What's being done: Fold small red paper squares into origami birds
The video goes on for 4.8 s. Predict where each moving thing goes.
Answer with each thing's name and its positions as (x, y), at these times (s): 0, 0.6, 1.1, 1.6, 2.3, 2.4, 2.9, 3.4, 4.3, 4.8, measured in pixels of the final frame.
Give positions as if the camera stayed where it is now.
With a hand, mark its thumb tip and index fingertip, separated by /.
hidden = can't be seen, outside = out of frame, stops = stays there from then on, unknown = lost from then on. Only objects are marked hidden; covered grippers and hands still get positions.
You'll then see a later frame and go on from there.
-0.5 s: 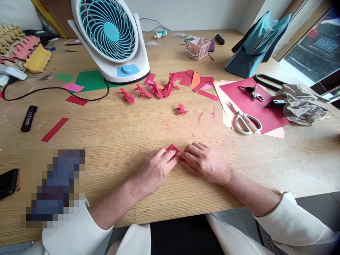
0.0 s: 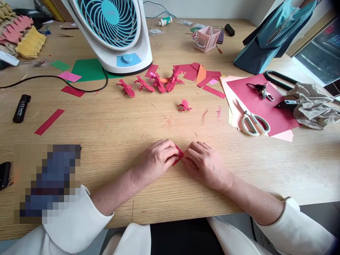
left hand: (177, 156)/(178, 158) (178, 152)/(177, 156) (177, 151)/(177, 155) (178, 150)/(177, 155) (179, 151)/(177, 153) (179, 151)/(177, 153) (178, 151)/(179, 152) (179, 152)/(180, 151) (180, 152)/(179, 153) (183, 142)/(179, 143)
right hand: (185, 157)/(187, 161) (187, 155)/(187, 159) (187, 154)/(190, 157) (187, 152)/(190, 156) (192, 160)/(183, 158) (191, 160)/(183, 160) (191, 159)/(189, 161) (188, 158)/(186, 155) (194, 143)/(192, 144) (176, 147)/(181, 146)

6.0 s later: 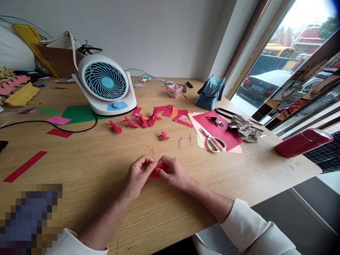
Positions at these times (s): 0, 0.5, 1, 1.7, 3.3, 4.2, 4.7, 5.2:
small folded red paper: (157, 171) (158, 169) (161, 169) (159, 169) (154, 166) (150, 166) (150, 164) (153, 169)
left hand: (158, 162)/(155, 166) (159, 164)/(155, 167) (158, 163)/(154, 169) (155, 161)/(152, 169) (153, 160)/(149, 162) (154, 162)/(151, 158) (154, 161)/(146, 159) (155, 166)/(150, 164)

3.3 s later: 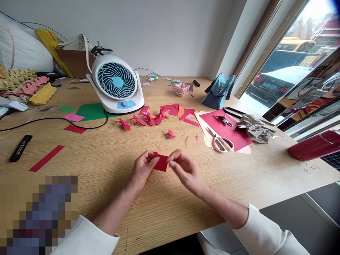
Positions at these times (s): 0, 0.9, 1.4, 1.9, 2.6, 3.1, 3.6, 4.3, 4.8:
small folded red paper: (161, 162) (157, 162) (157, 161) (160, 165) (164, 165) (165, 166) (167, 168) (168, 170) (162, 167)
left hand: (160, 157)/(156, 158) (161, 159)/(158, 154) (161, 158)/(153, 156) (162, 163)/(157, 161) (162, 161)/(159, 159) (163, 163)/(166, 159) (164, 161)/(162, 163) (165, 163)/(163, 166) (162, 160)/(159, 164)

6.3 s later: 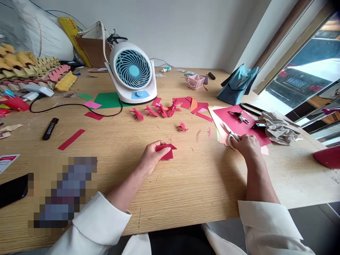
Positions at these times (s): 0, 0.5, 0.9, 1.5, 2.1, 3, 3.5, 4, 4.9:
small folded red paper: (166, 151) (161, 145) (156, 146) (156, 146) (156, 146) (157, 144) (163, 147) (171, 153) (178, 158)
white-handled scissors: (233, 136) (185, 149) (181, 158) (181, 159) (182, 159) (199, 135) (222, 134) stops
left hand: (172, 148)/(168, 147) (167, 143)/(165, 143) (164, 142)/(161, 145) (163, 142)/(160, 143) (163, 142)/(160, 143) (163, 140)/(160, 140) (170, 144)/(164, 143) (175, 148)/(171, 147) (178, 153)/(176, 155)
right hand: (231, 138)/(239, 141) (182, 156)/(186, 159) (178, 164)/(185, 171) (177, 166)/(186, 171) (177, 166)/(187, 171) (199, 143)/(204, 144) (222, 136)/(226, 138) (178, 151)/(176, 152) (176, 153)/(179, 154)

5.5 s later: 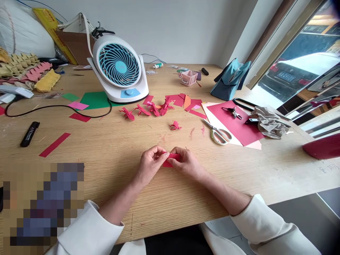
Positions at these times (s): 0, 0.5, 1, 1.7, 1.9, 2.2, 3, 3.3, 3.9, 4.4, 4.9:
left hand: (169, 153)/(165, 158) (168, 151)/(166, 156) (169, 154)/(170, 152) (169, 156)/(169, 159) (169, 156)/(168, 158) (169, 156)/(168, 156) (168, 156)/(168, 156) (169, 156)/(168, 158) stops

